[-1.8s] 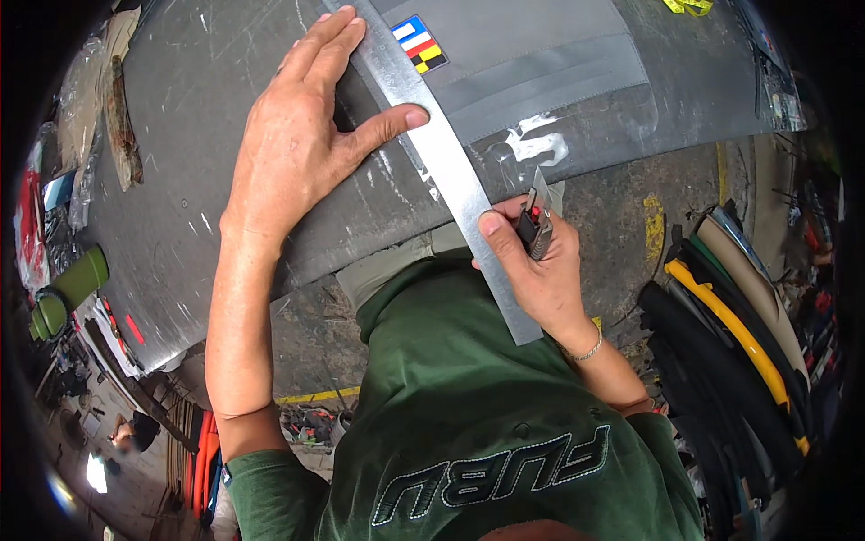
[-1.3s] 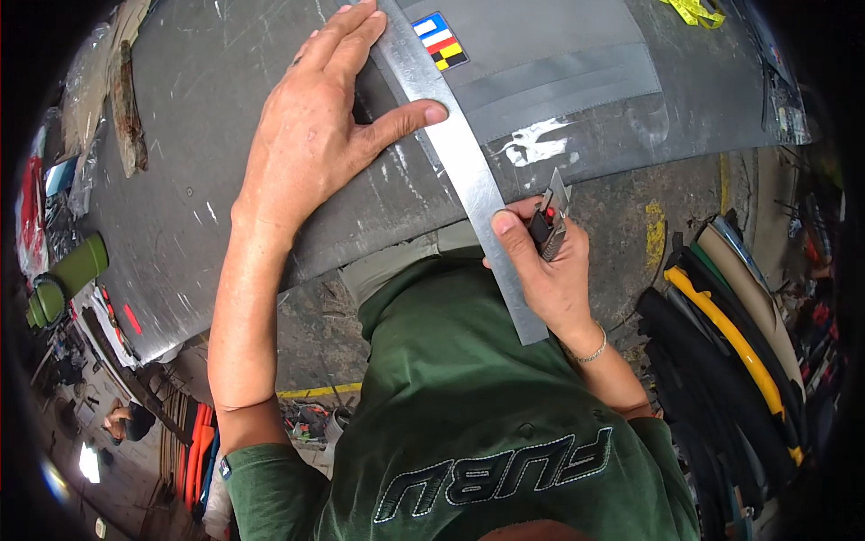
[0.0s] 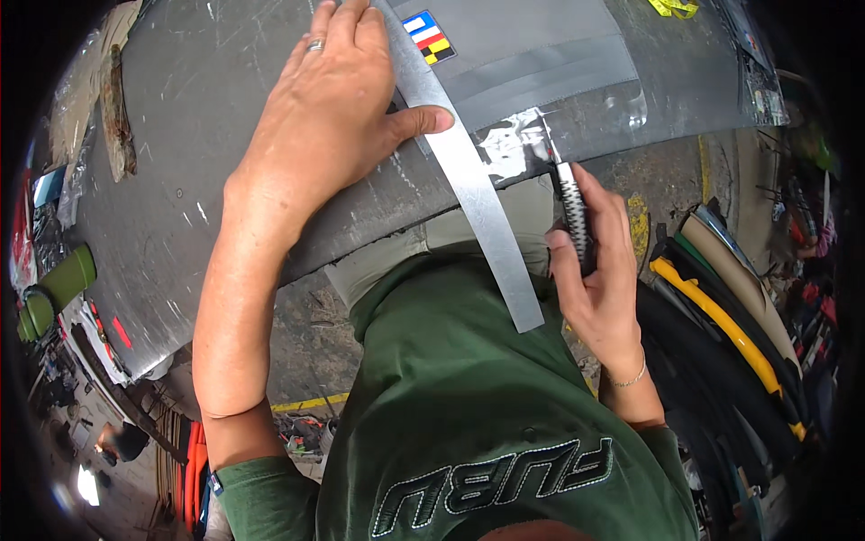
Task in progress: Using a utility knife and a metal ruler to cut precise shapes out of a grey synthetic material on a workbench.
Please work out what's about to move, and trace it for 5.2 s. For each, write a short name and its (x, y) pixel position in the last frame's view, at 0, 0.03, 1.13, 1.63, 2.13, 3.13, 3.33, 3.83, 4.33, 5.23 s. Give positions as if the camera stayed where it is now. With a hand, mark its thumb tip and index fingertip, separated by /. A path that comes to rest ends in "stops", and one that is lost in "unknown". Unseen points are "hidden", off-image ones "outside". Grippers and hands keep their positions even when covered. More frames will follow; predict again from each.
black and red utility knife: (569, 200) (568, 203) (499, 166) (498, 164) (499, 159) (693, 92) (696, 46) (459, 48) (447, 70) (452, 83)
left hand: (440, 114)/(376, 3) (437, 113)/outside (413, 102)/(375, 27) (436, 108)/(384, 22) (433, 106)/(387, 25) (437, 105)/(380, 17) (437, 115)/(374, 16) (436, 111)/(378, 14) (435, 113)/(372, 21) (444, 115)/(382, 25)
right hand: (559, 226)/(577, 170) (572, 230)/(586, 167) (531, 229)/(510, 139) (533, 228)/(510, 137) (547, 215)/(503, 125) (755, 223)/(645, 57) (622, 53)/(607, 29) outside outside outside

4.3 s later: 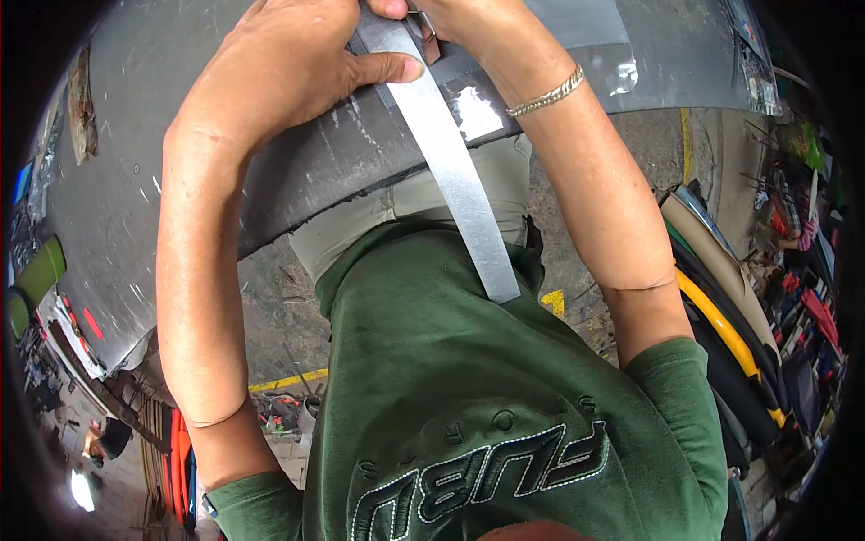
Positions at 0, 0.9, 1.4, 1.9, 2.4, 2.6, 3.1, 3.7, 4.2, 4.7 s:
long metal ruler: (395, 51) (400, 52) (406, 55) (393, 53) (391, 61) (397, 42) (389, 33) (485, 10) (518, 20) (612, 26)
black and red utility knife: (422, 24) (425, 34) (431, 44) (414, 30) (690, 68) (742, 136) (613, 161) (617, 186) (629, 195) (679, 202)
grey synthetic panel with flag logo: (568, 24) (568, 24) (568, 24) (568, 24) (568, 24) (568, 24) (568, 24) (316, 5) (249, 41) (268, 42)
left hand: (406, 66)/outside (415, 68)/outside (417, 65)/outside (414, 69)/outside (419, 81)/outside (411, 83)/outside (417, 88)/outside (339, 115)/(266, 48) (313, 111)/(272, 52) (342, 116)/(288, 46)

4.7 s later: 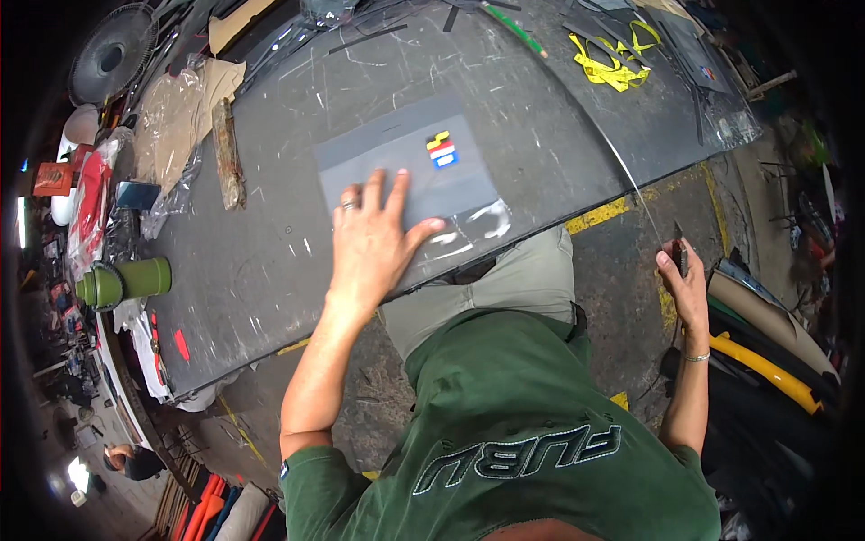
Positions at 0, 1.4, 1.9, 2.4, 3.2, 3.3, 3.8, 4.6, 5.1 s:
long metal ruler: (601, 135) (456, 173) stops
black and red utility knife: (680, 253) (537, 264) (540, 240) (546, 247) (556, 246) stops
grey synthetic panel with flag logo: (403, 169) (503, 141) stops
left hand: (441, 222)/(406, 173) (452, 184)/(416, 126) (456, 186)/(411, 113) (453, 181)/(414, 117) (452, 181)/(414, 115) (452, 182)/(414, 114) (455, 184)/(418, 113) (456, 184)/(418, 113) (460, 191)/(409, 118)
right hand: (661, 254)/(669, 261) (522, 265)/(532, 256) (514, 252)/(513, 261) (517, 254)/(522, 263) (522, 253)/(527, 263) stops

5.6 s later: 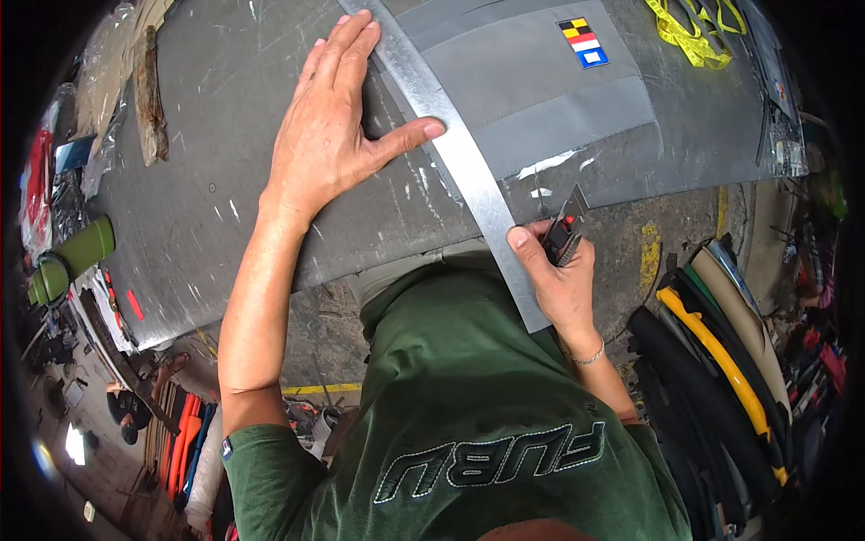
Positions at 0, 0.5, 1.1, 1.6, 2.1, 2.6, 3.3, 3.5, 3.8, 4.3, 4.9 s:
black and red utility knife: (565, 231) (567, 227) (566, 222) (568, 223) (569, 228) (568, 228) (566, 226) (566, 225) (563, 228) (604, 183) (452, 67)
left hand: (440, 133)/(390, 23) (423, 112)/(378, 27) (432, 116)/(374, 32) (430, 115)/(370, 31) unknown
right hand: (514, 233)/(522, 246) (516, 231)/(523, 241) (512, 229)/(520, 236) (512, 232)/(518, 238) (511, 236)/(520, 238) (511, 234)/(519, 239) (511, 234)/(519, 238) (512, 233)/(518, 239) (511, 234)/(519, 241) (593, 209)/(620, 150) (499, 107)/(454, 35)

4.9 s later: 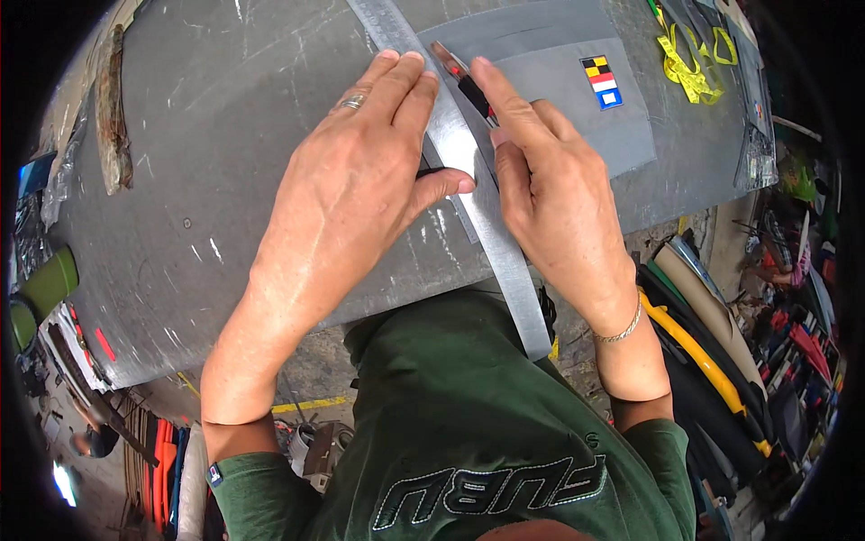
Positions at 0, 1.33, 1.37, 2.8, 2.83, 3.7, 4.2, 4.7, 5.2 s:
black and red utility knife: (476, 97) (472, 93) (472, 94) outside outside (424, 26) (425, 28) (425, 38) (428, 39)

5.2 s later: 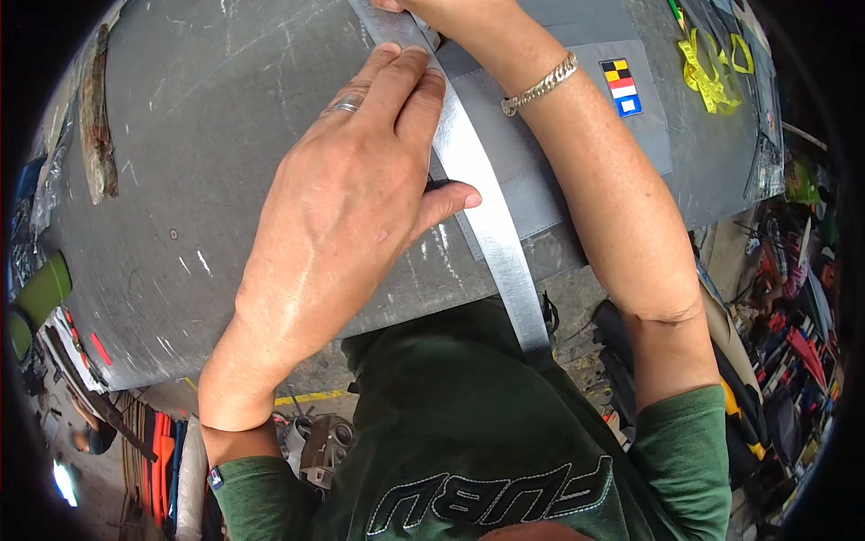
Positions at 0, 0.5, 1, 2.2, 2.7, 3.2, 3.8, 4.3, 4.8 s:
long metal ruler: (458, 142) (451, 145) (449, 150) (730, 219) stops
black and red utility knife: (428, 32) (416, 2) (539, 321) (756, 233) stops
grey synthetic panel with flag logo: (524, 141) (524, 141) (524, 141) (486, 243) (506, 246) (515, 248) (505, 228) (497, 253) (492, 266)
narrow grey strip: hidden hidden hidden (531, 222) (563, 223) (558, 241) (552, 232) (509, 140) (576, 112)
left hand: (471, 194)/(441, 75) (466, 179)/(430, 70) (468, 170)/(430, 64) (431, 220)/(475, 178) (538, 288)/(556, 232) (553, 274)/(536, 250) (549, 259)/(523, 242) (505, 176)/(475, 167) (583, 149)/(552, 122)

